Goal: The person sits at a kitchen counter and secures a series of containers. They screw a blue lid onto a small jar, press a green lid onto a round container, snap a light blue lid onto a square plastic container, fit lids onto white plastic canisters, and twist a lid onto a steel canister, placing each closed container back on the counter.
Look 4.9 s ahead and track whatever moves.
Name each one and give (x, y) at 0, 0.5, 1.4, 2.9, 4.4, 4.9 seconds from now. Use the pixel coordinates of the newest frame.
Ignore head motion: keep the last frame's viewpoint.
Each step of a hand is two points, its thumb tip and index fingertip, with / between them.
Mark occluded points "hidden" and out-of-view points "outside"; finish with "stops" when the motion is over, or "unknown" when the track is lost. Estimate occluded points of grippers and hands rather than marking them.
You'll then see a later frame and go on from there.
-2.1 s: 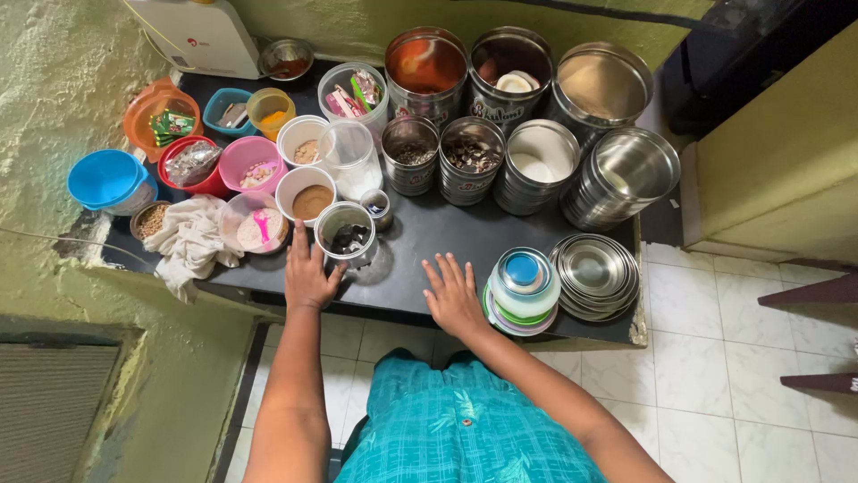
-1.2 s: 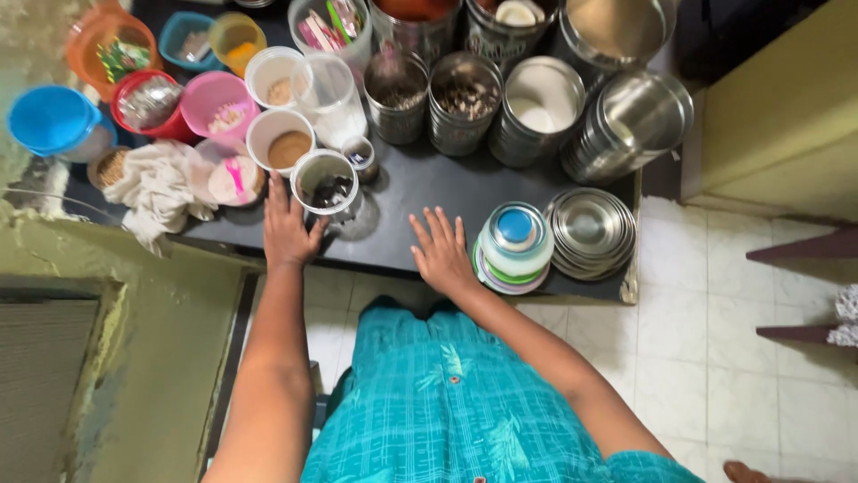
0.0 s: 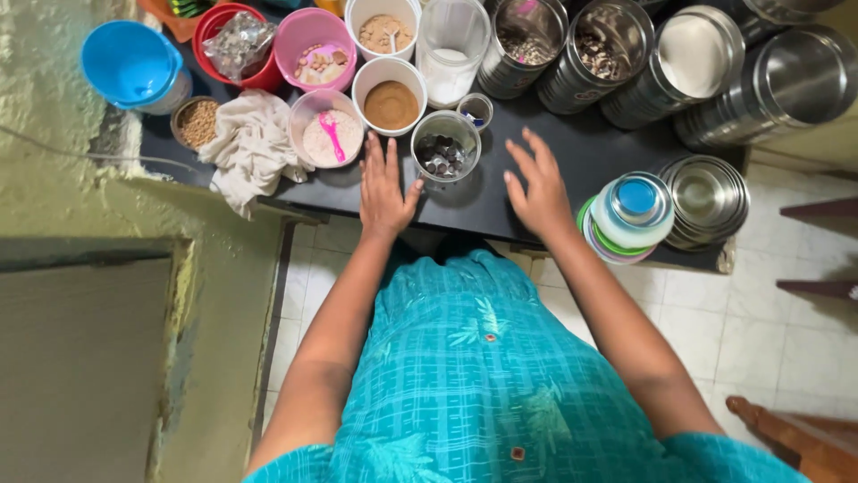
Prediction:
small clear jar: (473, 113) (513, 136) (532, 168) (583, 192) (532, 206) (532, 210)
small blue screw lid: (637, 196) (637, 196) (637, 202) (673, 176) (581, 199) (577, 201)
left hand: (423, 180)/(389, 138) (446, 216)/(424, 167) (534, 198)/(508, 134) (576, 221)/(575, 175) (518, 161)/(547, 188) (529, 173)/(546, 190)
right hand: (508, 177)/(510, 145) (513, 154)/(520, 148) (631, 221)/(635, 217) (724, 182)/(706, 138) (597, 227)/(570, 185) (583, 221)/(569, 175)

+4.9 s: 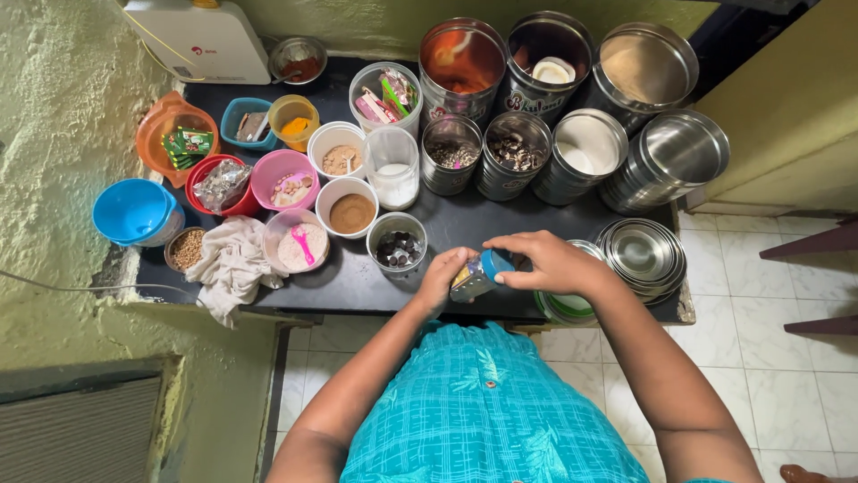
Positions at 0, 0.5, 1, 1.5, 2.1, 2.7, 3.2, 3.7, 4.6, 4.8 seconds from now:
small clear jar: (472, 279) (472, 281) (473, 284) (475, 287) (470, 282) (459, 287) (456, 281) (423, 257) hidden hidden
small blue screw lid: (496, 264) (499, 268) (497, 269) (496, 271) (488, 262) (480, 267) (474, 258) (446, 244) (386, 236) (387, 236)
left hand: (462, 248)/(482, 261) (459, 248)/(484, 264) (455, 252)/(486, 268) (460, 258)/(485, 267) (453, 257)/(478, 263) (448, 252)/(482, 265) (445, 253)/(467, 261) (406, 255)/(411, 227) (382, 263)/(363, 229) (384, 266)/(369, 234)
right hand: (502, 281)/(486, 244) (516, 291)/(483, 257) (507, 257)/(497, 232) (503, 272)/(505, 254) (493, 288)/(491, 239) (471, 297)/(474, 247) (466, 276)/(463, 237) (448, 270)/(444, 229) (398, 255)/(373, 219) (398, 257)/(374, 225)

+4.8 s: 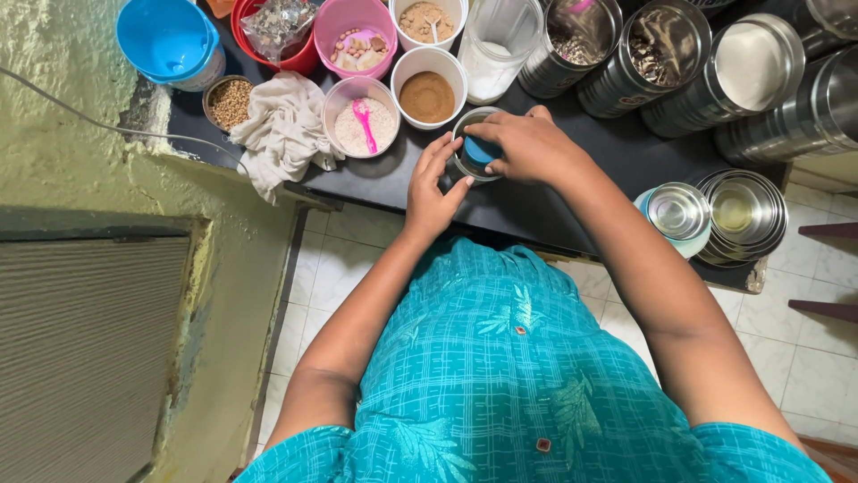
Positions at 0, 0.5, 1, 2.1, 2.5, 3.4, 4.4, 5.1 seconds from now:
small steel lid nested in teal lid: (677, 212) (677, 212) (677, 212) (653, 220) (658, 201) (575, 175) (601, 180) (601, 180)
translucent round plastic lids: (678, 236) (678, 236) (678, 236) (678, 236) (678, 236) (678, 236) (682, 197) (628, 159)
light blue square lid: hidden hidden hidden hidden hidden hidden (655, 241) (666, 227)
left hand: (470, 183)/(460, 140) (469, 184)/(459, 143) (470, 187)/(461, 146) (490, 199)/(503, 168) (540, 222)/(572, 202) (533, 235)/(549, 192) (590, 238)/(605, 230) (623, 230)/(626, 224)
right hand: (487, 176)/(467, 131) (491, 164)/(467, 129) (489, 154)/(468, 133) (633, 244)/(639, 239) (639, 233)/(646, 228) (556, 211)/(562, 194) (675, 227)/(687, 227) (689, 261)/(690, 255)

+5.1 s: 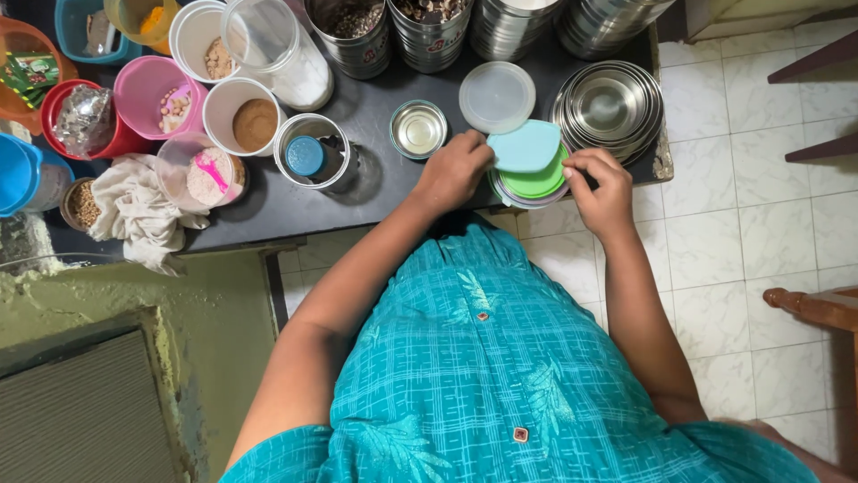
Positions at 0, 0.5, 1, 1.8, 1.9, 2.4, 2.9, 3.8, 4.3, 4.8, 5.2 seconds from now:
clear round container with dark contents: (315, 152) (315, 152) (315, 152) (315, 152) (315, 152) (315, 152) (315, 152) (311, 155) (324, 168) (336, 171) (335, 169)
light blue square lid: (523, 145) (471, 135) (431, 129) (412, 122) stops
round green lid: (535, 176) (539, 168) (516, 165) (477, 128) (462, 142) (409, 159) (336, 166) (254, 141) (257, 165) (264, 167) (275, 165)
left hand: (490, 164)/(489, 157) (445, 163)/(442, 158) (424, 162)/(420, 156) (453, 142)/(440, 108) (443, 138)/(450, 120) (393, 129)/(432, 122) (327, 146)/(353, 137) (332, 190)/(271, 141) (348, 189)/(278, 126) (359, 191)/(289, 130) (359, 191)/(295, 129)
right hand: (567, 169)/(567, 162) (537, 210)/(538, 195) (547, 185)/(548, 179) (504, 126)/(511, 99) (481, 139)/(491, 101) (401, 210)/(397, 131) (392, 189)/(392, 112) (331, 177)/(265, 99) (340, 190)/(259, 138) (337, 204)/(268, 142) (333, 203)/(279, 134)

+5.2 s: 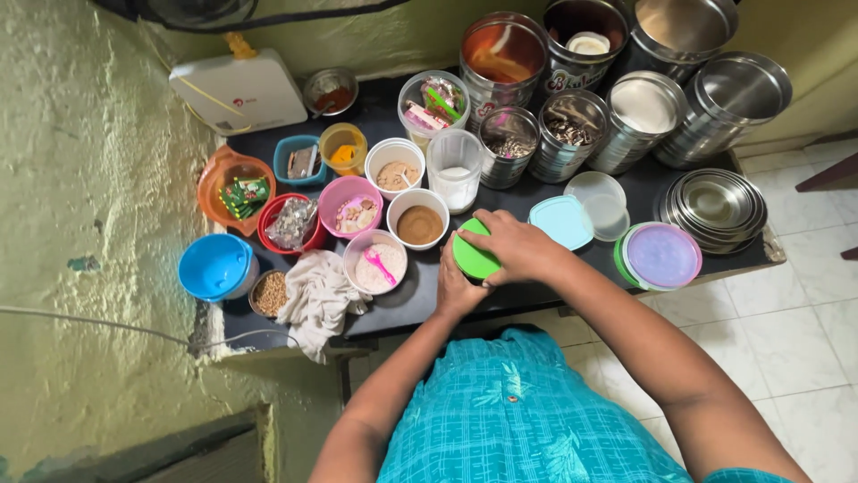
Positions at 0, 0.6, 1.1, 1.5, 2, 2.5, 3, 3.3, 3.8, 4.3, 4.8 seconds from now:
round green lid: (479, 250) (481, 246) (481, 250) (485, 262) (485, 261) (484, 259) (481, 251) (484, 253) (486, 258) (491, 263) (490, 264)
left hand: (497, 281)/(451, 232) (499, 281)/(453, 233) (501, 284)/(459, 235) (503, 290)/(470, 242) (501, 289)/(469, 239) (500, 285)/(465, 240) (497, 282)/(464, 240) (499, 285)/(468, 242) stops
right hand: (494, 286)/(458, 232) (473, 286)/(475, 219) (487, 291)/(461, 232) (511, 295)/(459, 255) (501, 297)/(460, 252) (486, 291)/(461, 248) (465, 277)/(464, 233) (462, 278)/(467, 231) (485, 293)/(461, 249) (500, 300)/(467, 265) (485, 295)/(464, 254)

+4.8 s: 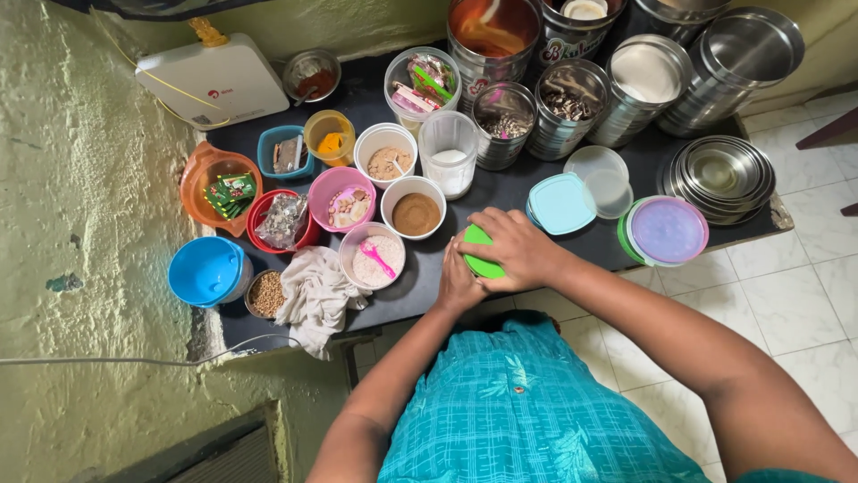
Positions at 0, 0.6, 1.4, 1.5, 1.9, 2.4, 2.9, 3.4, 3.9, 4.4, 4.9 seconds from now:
right hand: (484, 282)/(460, 242) (469, 280)/(462, 227) (461, 269)/(457, 225) (455, 262)/(459, 218) (487, 290)/(455, 242) (449, 269)/(461, 216) (483, 272)/(451, 234) (487, 260)/(480, 216) (458, 261)/(489, 204) (493, 277)/(459, 229) (480, 276)/(467, 224)

